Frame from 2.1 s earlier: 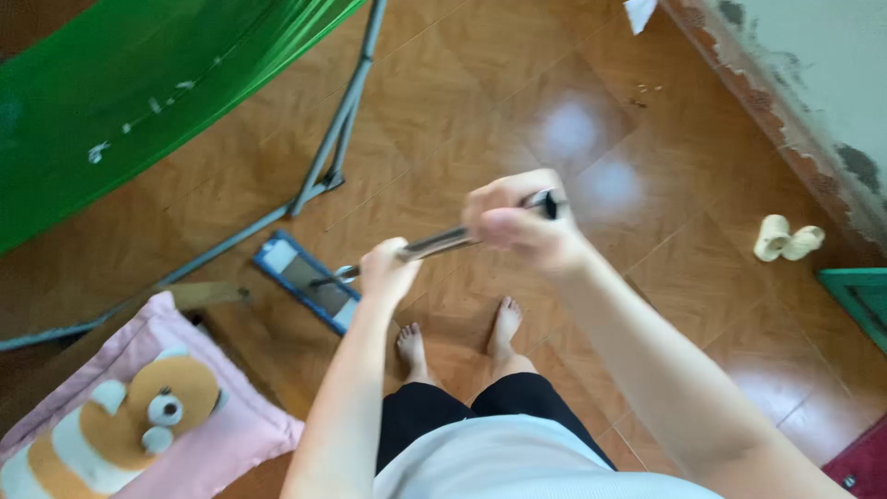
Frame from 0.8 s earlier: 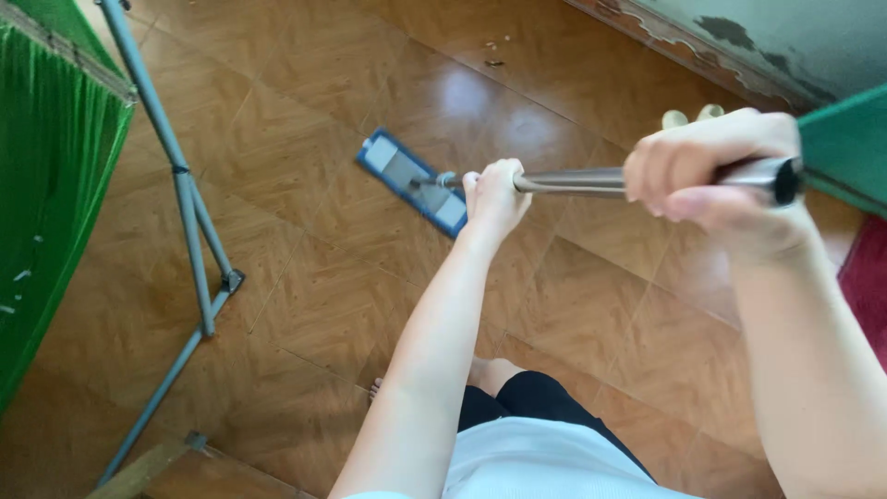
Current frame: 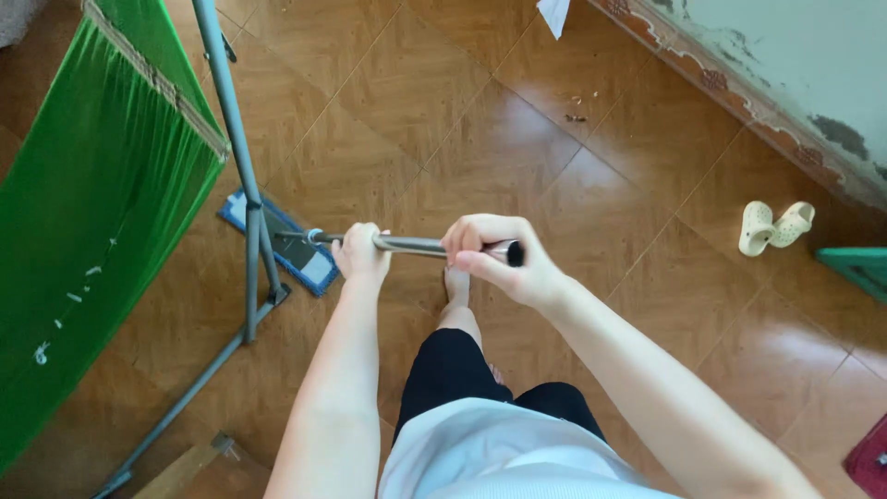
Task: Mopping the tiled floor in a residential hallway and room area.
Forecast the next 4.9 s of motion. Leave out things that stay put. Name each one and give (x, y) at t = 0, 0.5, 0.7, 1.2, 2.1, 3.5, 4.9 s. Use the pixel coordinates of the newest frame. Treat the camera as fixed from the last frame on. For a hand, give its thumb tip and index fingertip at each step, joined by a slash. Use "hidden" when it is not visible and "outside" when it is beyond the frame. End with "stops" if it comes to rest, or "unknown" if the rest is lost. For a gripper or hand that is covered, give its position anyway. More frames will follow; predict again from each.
flat mop with blue head and steel handle: (385, 243) (548, 109) (559, 108) (350, 186) (597, 64) (348, 15) (249, 47)
left hand: (388, 234)/(379, 244) (565, 136)/(559, 132) (571, 145)/(562, 140) (366, 210)/(357, 204) (597, 85)/(585, 91) (370, 43)/(366, 49) (281, 100)/(261, 97)
right hand: (459, 263)/(476, 270) (717, 75)/(704, 116) (748, 49)/(743, 83) (398, 141)/(403, 146) (774, 24)/(774, 73) outside outside

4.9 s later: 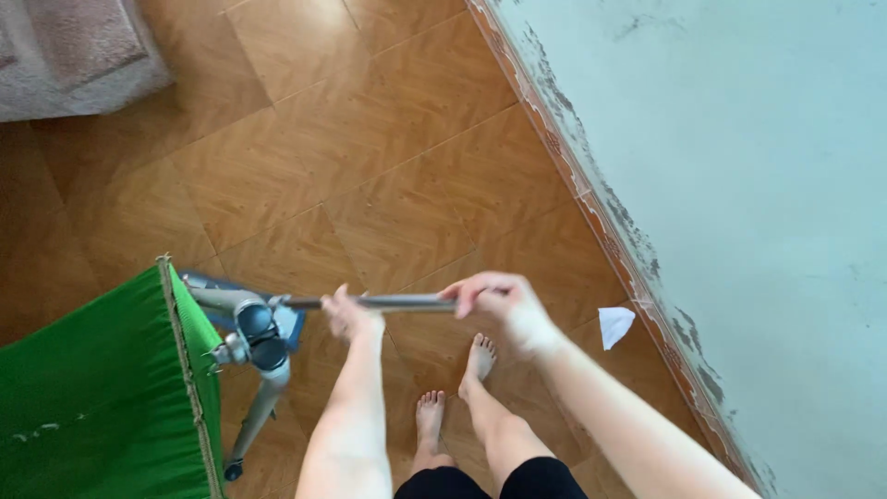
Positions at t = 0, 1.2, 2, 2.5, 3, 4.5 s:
flat mop with blue head and steel handle: (369, 302) (717, 330) (409, 268) (581, 230) (793, 420) outside
left hand: (365, 297)/(346, 285) (692, 337)/(683, 325) (423, 257)/(372, 249) (579, 243)/(550, 205) (754, 420)/(749, 407) outside
right hand: (475, 303)/(467, 311) outside (514, 280)/(507, 287) (711, 308)/(706, 310) outside outside

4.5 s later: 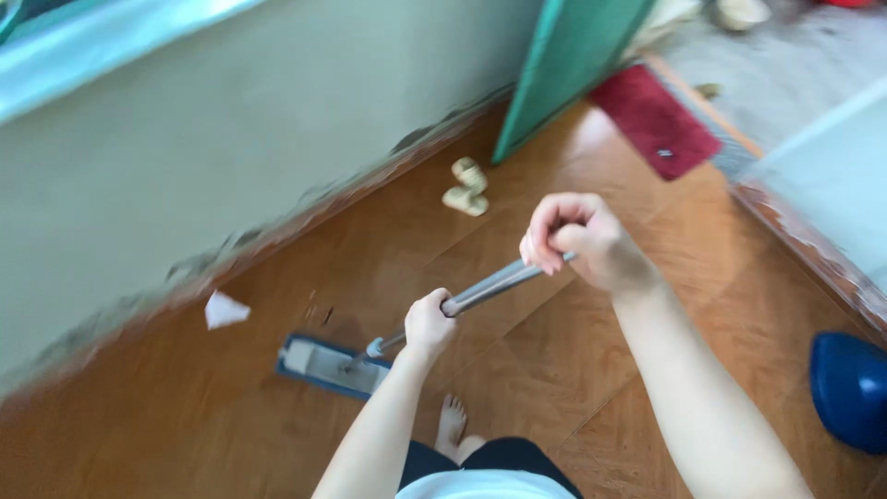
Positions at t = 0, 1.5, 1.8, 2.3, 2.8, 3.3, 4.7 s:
flat mop with blue head and steel handle: (452, 305) (728, 21) (728, 30) (738, 40) (689, 85) (680, 109) (701, 13)
red fluffy doormat: (654, 121) (654, 121) (654, 121) (654, 121) (654, 121) (654, 121) outside
left hand: (453, 307)/(451, 302) (688, 52)/(678, 59) (696, 65)/(685, 67) (711, 76)/(700, 78) (675, 110)/(667, 109) (669, 130)/(662, 128) (667, 51)/(661, 54)
right hand: (558, 247)/(546, 244) (768, 104)/(758, 105) (757, 107)/(748, 111) (745, 132)/(737, 134) (686, 153)/(682, 155) (670, 183)/(668, 188) outside

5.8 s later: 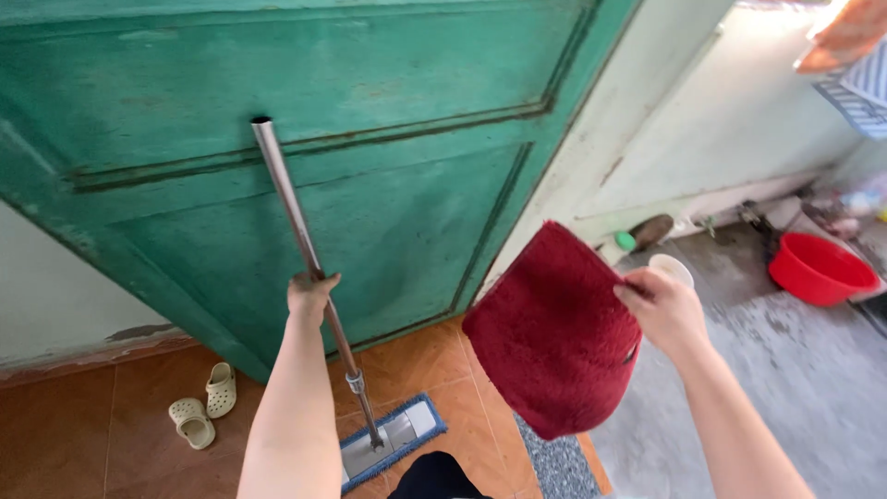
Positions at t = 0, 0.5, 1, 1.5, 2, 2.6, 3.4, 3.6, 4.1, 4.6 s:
red fluffy doormat: (554, 330) (550, 302) (538, 375) (472, 366) (429, 332) (404, 302) (612, 389) (604, 390) (606, 345) (629, 349)
left hand: (341, 276)/(314, 278) (361, 277)/(329, 247) (599, 358)/(615, 306) (609, 343)/(596, 331) (542, 283)/(537, 282) (488, 255)/(501, 239) (518, 306)/(520, 309) (567, 317)/(566, 309) (600, 259)/(605, 258) (691, 279)/(693, 251)
right hand: (618, 292)/(623, 284) (654, 313)/(650, 297) (599, 344)/(596, 331) (601, 352)/(608, 351) (633, 382)/(663, 346) (562, 325)/(585, 287) (797, 360)/(774, 346) (856, 400)/(834, 379) (786, 423)/(796, 404) (815, 458)/(839, 465)

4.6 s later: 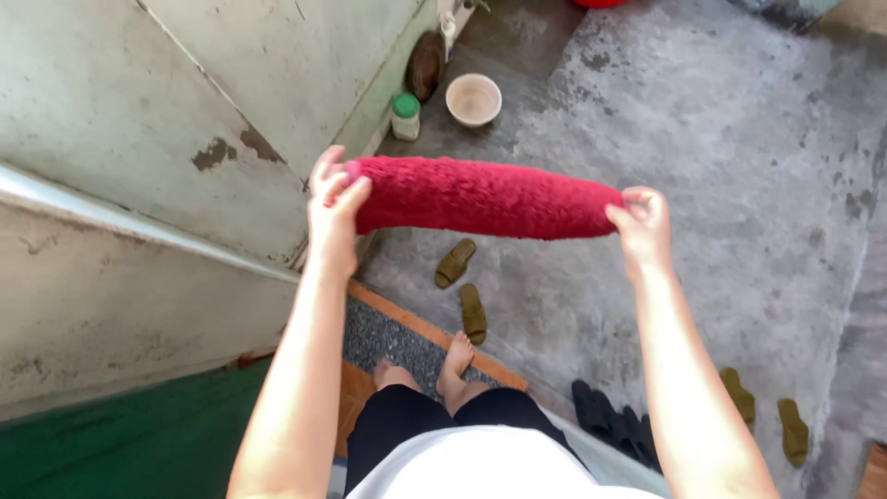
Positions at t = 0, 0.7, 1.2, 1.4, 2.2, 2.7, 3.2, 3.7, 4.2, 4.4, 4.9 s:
red fluffy doormat: (485, 198) (615, 238) (620, 249) (565, 236) (540, 261) (500, 257) (454, 249) (456, 234) (433, 205) (429, 207) (376, 233)
left hand: (365, 185)/(345, 153) (525, 186)/(493, 122) (473, 213)/(484, 196) (474, 195)/(479, 190) (504, 242)/(501, 241) (502, 259)/(494, 261) (454, 263)/(439, 257) (437, 234)/(434, 228) (438, 238)/(430, 229) (439, 243)/(434, 236) (412, 282)/(415, 278)
right hand: (610, 205)/(634, 188) (645, 203)/(651, 171) (799, 189)/(843, 92) (621, 263)/(630, 236) (566, 264)/(580, 244) (498, 304)/(507, 260) (463, 291)/(467, 250) (476, 253)/(476, 248) (446, 222)/(454, 210) (439, 217)/(448, 203) (457, 267)/(457, 264)

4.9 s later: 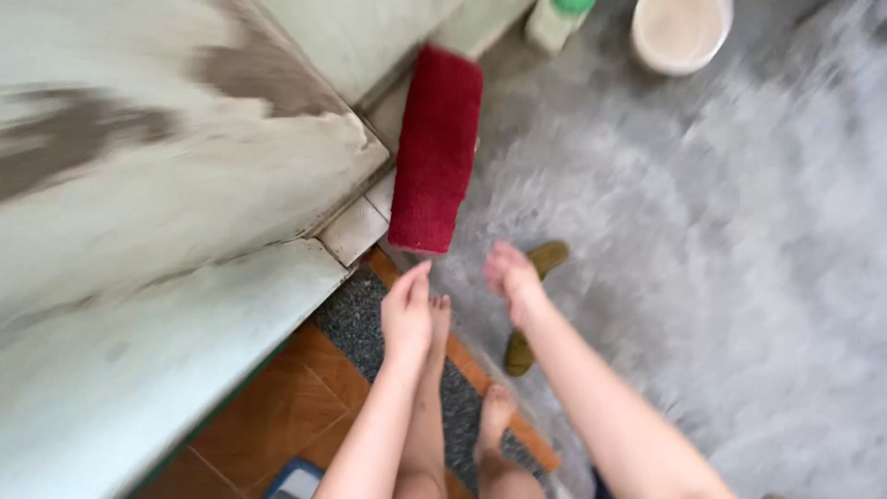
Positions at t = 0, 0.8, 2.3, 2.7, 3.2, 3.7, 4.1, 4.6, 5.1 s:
flat mop with blue head and steel handle: (295, 481) (295, 481) outside outside outside outside outside outside outside
pair of small cream clogs: hidden (189, 351) (189, 351) (189, 351) (189, 351) (189, 351) outside outside outside
left hand: (422, 276)/(429, 265) outside outside outside outside outside outside outside outside
right hand: (493, 259)/(494, 246) outside outside outside outside outside outside outside outside

